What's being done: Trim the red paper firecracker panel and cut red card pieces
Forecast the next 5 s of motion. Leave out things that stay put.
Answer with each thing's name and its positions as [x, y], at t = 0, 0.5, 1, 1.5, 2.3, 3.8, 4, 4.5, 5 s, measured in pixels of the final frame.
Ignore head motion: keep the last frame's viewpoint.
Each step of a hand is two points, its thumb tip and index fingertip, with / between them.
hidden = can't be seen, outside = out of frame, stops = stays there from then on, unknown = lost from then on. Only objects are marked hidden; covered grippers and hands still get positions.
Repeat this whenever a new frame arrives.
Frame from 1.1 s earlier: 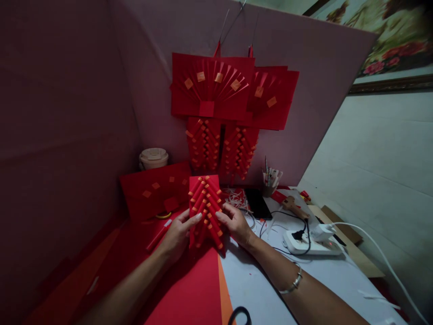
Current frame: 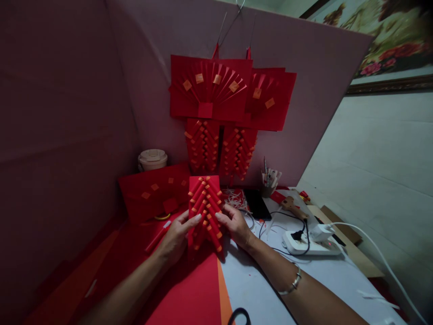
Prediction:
left hand: [203, 216]/[207, 207] [206, 220]/[209, 210] [206, 220]/[208, 210] [208, 223]/[209, 214] [207, 223]/[207, 218] [204, 216]/[205, 212] [205, 216]/[205, 210] [218, 223]/[213, 218] [219, 225]/[216, 222]
right hand: [216, 213]/[211, 210] [217, 212]/[212, 205] [214, 215]/[211, 206] [214, 216]/[211, 210] [213, 216]/[209, 207] [218, 210]/[219, 202] [220, 210]/[219, 205] stops

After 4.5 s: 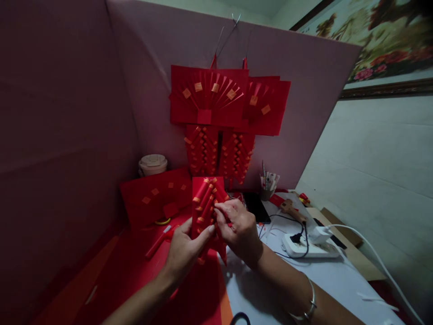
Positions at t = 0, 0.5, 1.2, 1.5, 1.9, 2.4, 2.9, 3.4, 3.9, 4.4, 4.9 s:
red paper firecracker panel with orange-tipped tubes: [208, 216] [210, 216] [209, 217] [209, 217] [210, 216] [209, 215] [208, 216] [212, 218] [211, 221] [211, 221] [217, 223]
right hand: [220, 212]/[214, 207] [221, 212]/[215, 208] [228, 207]/[223, 209] [225, 207]/[221, 208] [223, 208]/[218, 210] [225, 209]/[220, 211] [225, 207]/[221, 210] [224, 209]/[221, 211] [237, 198]/[232, 201] [245, 189]/[241, 192] [243, 180]/[235, 188]

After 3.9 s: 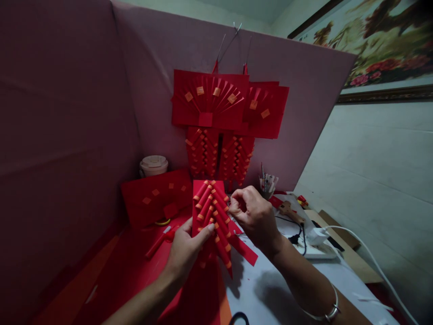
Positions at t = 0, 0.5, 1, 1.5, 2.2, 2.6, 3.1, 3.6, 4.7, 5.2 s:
red paper firecracker panel with orange-tipped tubes: [211, 221] [211, 222] [217, 223] [222, 228] [222, 224] [222, 224] [221, 223] stops
left hand: [217, 224]/[213, 222] [214, 223]/[213, 219] [218, 228]/[217, 222] [222, 233]/[222, 224] [224, 233]/[224, 228] [223, 232]/[221, 229] [223, 231]/[222, 229] [223, 232]/[223, 230] [222, 230]/[221, 226] [220, 229]/[220, 226]
right hand: [238, 199]/[233, 202] [245, 190]/[241, 193] [243, 181]/[235, 189] [239, 185]/[237, 190] [242, 185]/[238, 186] [241, 186]/[237, 187] [238, 188]/[236, 188] [239, 188]/[236, 187] [236, 190]/[233, 192] [225, 196]/[226, 198]

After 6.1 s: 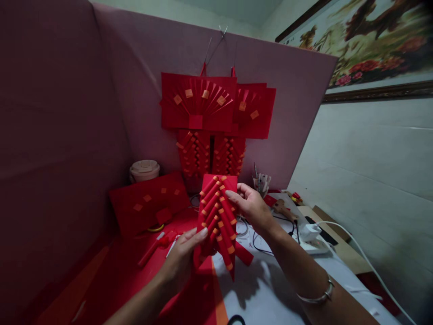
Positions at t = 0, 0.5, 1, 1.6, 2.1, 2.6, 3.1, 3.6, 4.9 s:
red paper firecracker panel with orange-tipped tubes: [218, 219] [217, 218] [220, 212] [225, 201] [226, 201] [226, 200] [222, 210] [215, 220] [198, 255]
left hand: [210, 230]/[218, 233] [211, 229]/[217, 231] [217, 240]/[220, 234] [216, 241]/[219, 231] [216, 240]/[220, 232] [205, 224]/[215, 229] [192, 214]/[204, 219] [205, 228]/[207, 221] [178, 236]/[187, 238]
right hand: [226, 191]/[225, 191] [221, 198]/[224, 189] [226, 192]/[229, 185] [237, 182]/[240, 179] [239, 181]/[241, 179] [239, 181]/[242, 178] [231, 189]/[232, 184] [221, 199]/[222, 191] [204, 223]/[206, 210]

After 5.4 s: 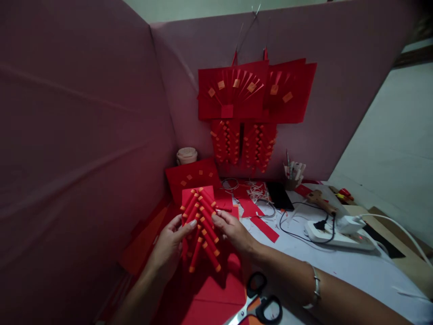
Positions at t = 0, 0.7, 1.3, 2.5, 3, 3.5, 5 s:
left hand: [200, 223]/[197, 216] [197, 221]/[201, 217] [202, 230]/[204, 220] [202, 232]/[202, 219] [199, 230]/[199, 222] [197, 229]/[196, 223] [201, 233]/[203, 220]
right hand: [212, 216]/[209, 221] [208, 235]/[207, 239] [212, 230]/[211, 241] [209, 240]/[207, 241] [209, 242]/[211, 245] [207, 253]/[209, 248] [211, 236]/[210, 240]

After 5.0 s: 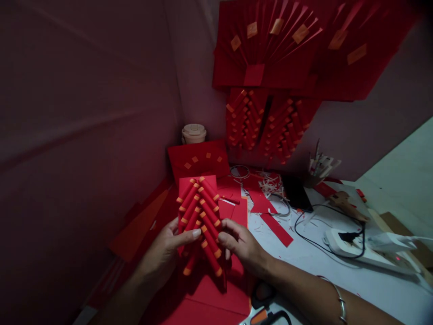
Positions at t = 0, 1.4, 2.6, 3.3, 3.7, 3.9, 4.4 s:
red paper firecracker panel with orange-tipped tubes: [200, 224] [217, 242] [210, 239] [190, 229] [202, 231] [203, 229] [211, 231]
left hand: [204, 231]/[207, 214] [219, 257]/[224, 236] [210, 247]/[213, 232] [193, 228]/[195, 219] [204, 239]/[200, 212] [206, 238]/[199, 207] [200, 231]/[202, 210]
right hand: [216, 236]/[213, 237] [243, 196]/[251, 211] [247, 194]/[254, 209] [235, 203]/[234, 196] [238, 200]/[235, 191] [238, 197]/[232, 200] [230, 213]/[237, 216]

